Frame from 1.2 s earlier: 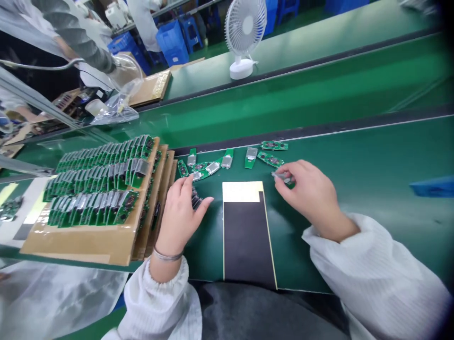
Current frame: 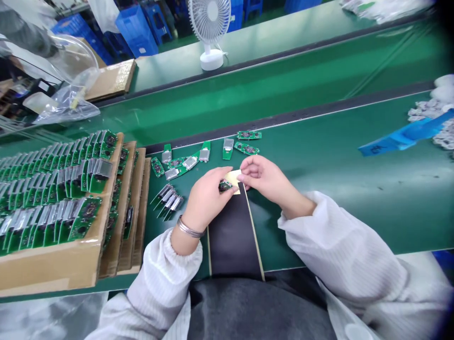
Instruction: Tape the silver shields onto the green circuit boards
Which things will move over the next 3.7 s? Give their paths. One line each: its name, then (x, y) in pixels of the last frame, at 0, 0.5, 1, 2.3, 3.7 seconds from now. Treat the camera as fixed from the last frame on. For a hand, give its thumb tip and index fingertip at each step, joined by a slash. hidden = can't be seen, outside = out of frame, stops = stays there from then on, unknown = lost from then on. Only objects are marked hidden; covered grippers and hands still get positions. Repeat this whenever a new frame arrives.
green circuit board with silver shield: (226, 186) (205, 184) (188, 179) (205, 185) (211, 187)
black tape sheet with yellow backing: (233, 227) (240, 224) (231, 205) (244, 229) (247, 229)
small black tape strip: (242, 188) (232, 186) (243, 169) (231, 192) (236, 191)
left hand: (233, 187)/(234, 171) (223, 185)/(220, 180) (210, 173)/(203, 163) (226, 187)/(222, 180) (225, 189)/(224, 181)
right hand: (234, 177)/(241, 171) (233, 188)/(226, 183) (239, 175)/(237, 163) (231, 192)/(228, 189) (238, 185)/(239, 192)

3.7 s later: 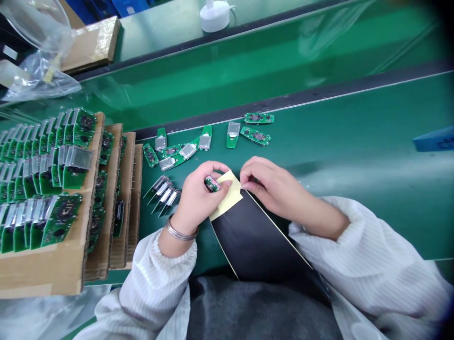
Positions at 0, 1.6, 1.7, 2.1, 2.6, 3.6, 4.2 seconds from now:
green circuit board with silver shield: (212, 183) hidden hidden (193, 185) (199, 188) (207, 183) (190, 186)
black tape sheet with yellow backing: (252, 230) (236, 211) stops
small black tape strip: (242, 187) (229, 175) (229, 171) (229, 161) (229, 172) (238, 151) (224, 175)
right hand: (245, 181)/(245, 189) (230, 166)/(238, 168) (233, 162)/(239, 164) (231, 151)/(236, 157) (236, 161)/(235, 169) (233, 167)/(240, 155) (229, 172)/(229, 175)

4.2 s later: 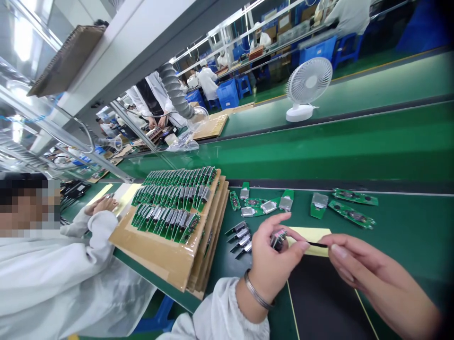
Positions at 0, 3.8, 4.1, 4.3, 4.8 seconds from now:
green circuit board with silver shield: (278, 241) (288, 247) (278, 242) (294, 245) (325, 245)
small black tape strip: (317, 245) (317, 247) (338, 226) (330, 221) (323, 223)
left hand: (310, 245)/(290, 216) (327, 252)/(307, 231) (276, 224)/(297, 225) (288, 224)/(305, 225) (314, 240)/(312, 233)

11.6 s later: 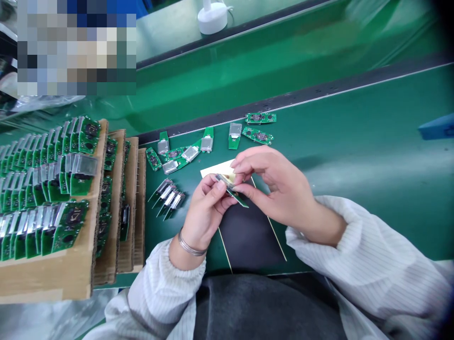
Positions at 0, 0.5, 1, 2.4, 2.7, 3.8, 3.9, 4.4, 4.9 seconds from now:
green circuit board with silver shield: (231, 190) (233, 189) (230, 190) (235, 192) (239, 197) (224, 178) (223, 176) (205, 176) (204, 177)
small black tape strip: hidden hidden (241, 158) hidden (235, 167) (235, 175) (229, 182) (229, 182) (227, 177)
left hand: (227, 180)/(224, 182) (233, 182)/(225, 183) (225, 179)/(227, 176) (231, 181)/(233, 181) (236, 185)/(237, 184) (216, 171)/(212, 155) (215, 171)/(210, 154) (226, 181)/(202, 154) (223, 178)/(199, 154)
right hand: (240, 182)/(235, 179) (244, 183)/(230, 182) (243, 177)/(246, 160) (239, 182)/(234, 181) (238, 183)/(238, 169) (237, 176)/(240, 178) (232, 183)/(234, 183) (234, 182)/(232, 187) (236, 174)/(237, 178)

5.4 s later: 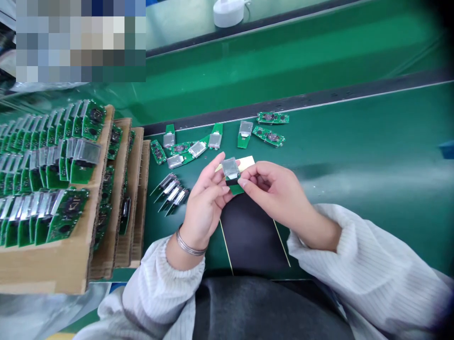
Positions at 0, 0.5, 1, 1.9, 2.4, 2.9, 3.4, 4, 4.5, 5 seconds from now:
left hand: (230, 187)/(225, 154) (237, 181)/(229, 154) (237, 180)/(228, 155) (235, 177)/(228, 154) (238, 178)/(228, 156) (232, 178)/(221, 155) (236, 181)/(228, 155) stops
right hand: (241, 182)/(241, 184) (242, 181)/(242, 184) (243, 179)/(242, 183) (243, 178)/(245, 184) (242, 180)/(243, 185) (250, 170)/(245, 165) (228, 186)/(234, 176) (228, 190)/(232, 180) (231, 186)/(233, 179) (231, 190)/(236, 181)

